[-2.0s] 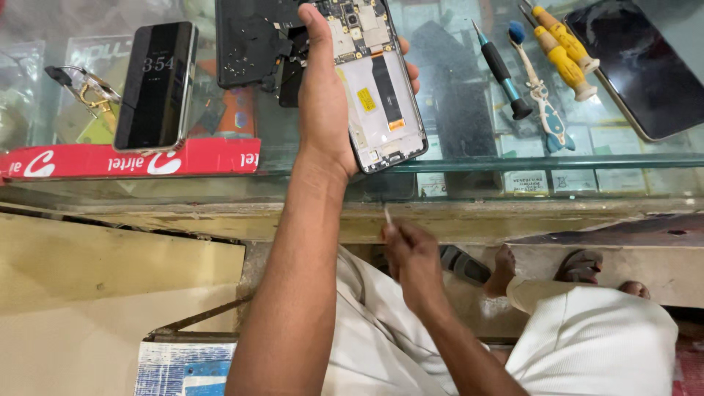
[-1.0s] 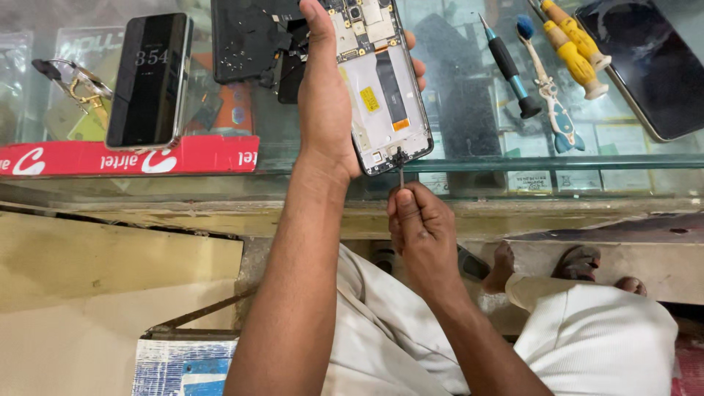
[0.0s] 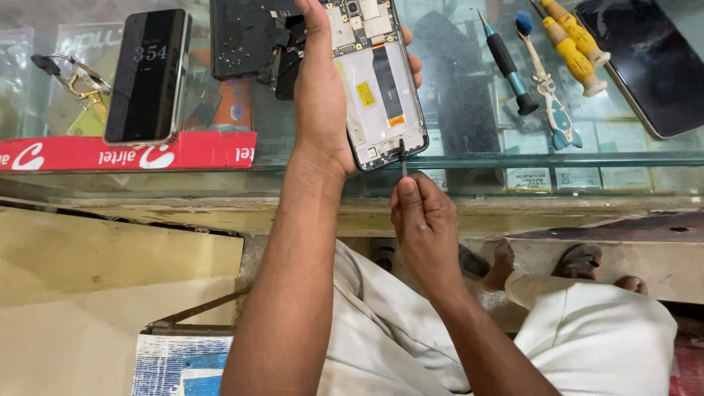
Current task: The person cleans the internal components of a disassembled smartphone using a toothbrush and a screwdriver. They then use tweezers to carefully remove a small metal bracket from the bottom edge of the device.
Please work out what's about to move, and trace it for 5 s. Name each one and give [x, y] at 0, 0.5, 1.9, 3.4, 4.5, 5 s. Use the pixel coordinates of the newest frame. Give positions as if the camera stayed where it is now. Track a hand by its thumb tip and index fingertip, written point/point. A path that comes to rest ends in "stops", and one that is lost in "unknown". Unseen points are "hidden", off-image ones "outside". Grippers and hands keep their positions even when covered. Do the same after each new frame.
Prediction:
disassembled smartphone: [374, 77] [375, 78] [376, 75] [425, 92] stops
metal tweezers: [405, 174] [419, 216] [406, 178] [467, 105] [478, 118] [467, 141]
left hand: [292, 17]/[393, 46] outside [300, 11]/[399, 42] [426, 95]/[442, 62] [460, 125]/[443, 110] [428, 130]/[415, 168]
right hand: [409, 182]/[399, 210] [431, 212]/[400, 207] [405, 192]/[390, 199] [470, 110]/[469, 94] [474, 107]/[488, 107] [478, 124]/[477, 125]

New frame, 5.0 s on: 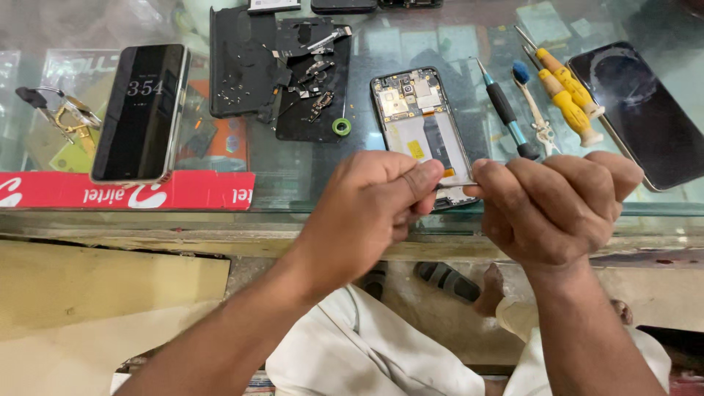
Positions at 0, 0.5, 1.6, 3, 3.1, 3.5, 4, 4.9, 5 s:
metal tweezers: [466, 185] [459, 158] [541, 139] [539, 116] [523, 125] [508, 118] [497, 101] [495, 110] [494, 108]
left hand: [430, 175]/[415, 211] [403, 182]/[412, 159] [375, 316]/[377, 303] [413, 91]/[428, 57] [415, 90]/[428, 58] [419, 86]/[428, 53] [422, 86]/[433, 57] [417, 102]/[433, 57] [417, 104]/[433, 59]
right hand: [477, 169]/[476, 170] [466, 149]/[481, 149] [543, 158]/[539, 114] [525, 115]/[522, 102] [488, 126]/[478, 110] [479, 122]/[473, 111] [460, 99]/[456, 101] [457, 109]/[452, 108] [461, 102]/[456, 104]

